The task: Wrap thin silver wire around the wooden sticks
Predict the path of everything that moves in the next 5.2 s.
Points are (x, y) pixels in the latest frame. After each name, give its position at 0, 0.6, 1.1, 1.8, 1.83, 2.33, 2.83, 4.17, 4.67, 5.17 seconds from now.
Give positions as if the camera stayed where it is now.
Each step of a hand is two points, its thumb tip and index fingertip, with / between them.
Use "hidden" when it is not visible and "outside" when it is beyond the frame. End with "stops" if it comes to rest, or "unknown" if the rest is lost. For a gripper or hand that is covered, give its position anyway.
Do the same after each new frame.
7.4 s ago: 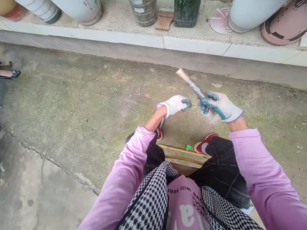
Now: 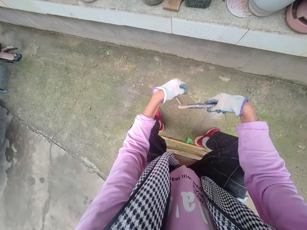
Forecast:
thick wooden stick wound with silver wire: (198, 106) (208, 71) (196, 101) (211, 64) (212, 62) (237, 62) (209, 94) (195, 104) (204, 73) (219, 65)
thin short wooden stick: (177, 100) (180, 98) (182, 96) (183, 100) (183, 100) (185, 102) (181, 101) (181, 101) (187, 101) (187, 101)
thin silver wire strand: (193, 98) (201, 85) hidden hidden hidden (210, 81) (194, 90) hidden hidden (207, 82)
left hand: (182, 93)/(184, 96) (190, 97)/(192, 99) (181, 93)/(183, 95) (187, 95)/(189, 98) (187, 96)/(189, 99) (186, 96)/(188, 99) (185, 86)/(184, 91) (185, 89)/(186, 93) (192, 96)/(193, 99) (192, 95)/(195, 94)
right hand: (207, 112)/(205, 111) (205, 88)/(209, 84) (206, 107)/(204, 107) (206, 88)/(208, 80) (207, 86)/(209, 78) (223, 77)/(231, 74) (215, 98)/(215, 98) (201, 109)/(203, 108) (206, 94)/(206, 87) (215, 84)/(218, 76)

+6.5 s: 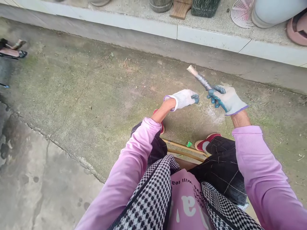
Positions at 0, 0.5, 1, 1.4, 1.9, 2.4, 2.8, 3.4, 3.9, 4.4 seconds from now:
thick wooden stick wound with silver wire: (203, 82) (195, 106) (199, 96) (199, 83) (211, 80) (198, 109) (212, 79) (201, 101) (202, 101) (203, 89)
thin short wooden stick: hidden hidden hidden hidden hidden (184, 103) (185, 103) (185, 104) (187, 107) (189, 112)
left hand: (194, 102)/(192, 105) (186, 102)/(185, 101) (191, 100)/(193, 101) (191, 100)/(196, 103) (192, 106)/(193, 109) (186, 98)/(186, 102) (192, 97)/(197, 99) (189, 99)/(191, 102) (189, 98)/(194, 100) (193, 101)/(195, 105)
right hand: (205, 92)/(206, 94) (204, 112)/(204, 112) (200, 110)/(201, 105) (196, 95)/(203, 95) (209, 91)/(209, 88) (206, 113)/(202, 113) (210, 94)/(214, 87) (208, 107)/(206, 106) (204, 110)/(202, 106) (207, 97)/(204, 93)

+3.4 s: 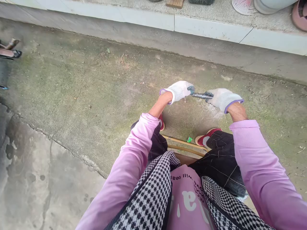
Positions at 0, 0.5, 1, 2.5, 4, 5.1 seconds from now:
thick wooden stick wound with silver wire: (201, 96) (202, 95) (203, 83) (196, 103) (210, 104) (207, 112)
thin short wooden stick: (185, 99) (186, 103) (188, 107) (187, 126) hidden (192, 137)
left hand: (189, 94)/(191, 98) (189, 93)/(193, 95) (193, 96)/(195, 100) (188, 122)/(195, 126) (198, 126)/(204, 129) (196, 133)/(198, 136)
right hand: (208, 102)/(205, 101) (204, 105)/(202, 101) (206, 92)/(204, 88) (198, 113)/(197, 107) (205, 116)/(205, 111) (207, 124)/(206, 120)

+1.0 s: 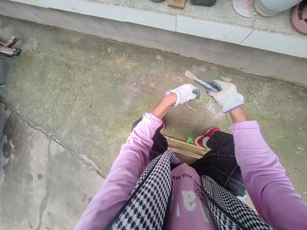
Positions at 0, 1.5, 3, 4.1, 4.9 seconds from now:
thick wooden stick wound with silver wire: (203, 83) (197, 103) (210, 104) (207, 112) (196, 133)
thin short wooden stick: (189, 107) (188, 125) hidden (192, 137) hidden
left hand: (193, 96)/(195, 100) (188, 122)/(195, 125) (199, 125)/(205, 129) (196, 132)/(198, 136) (189, 124)/(192, 126)
right hand: (207, 92)/(204, 88) (199, 113)/(197, 107) (205, 115)/(205, 111) (207, 124)/(206, 119) (205, 139)/(204, 138)

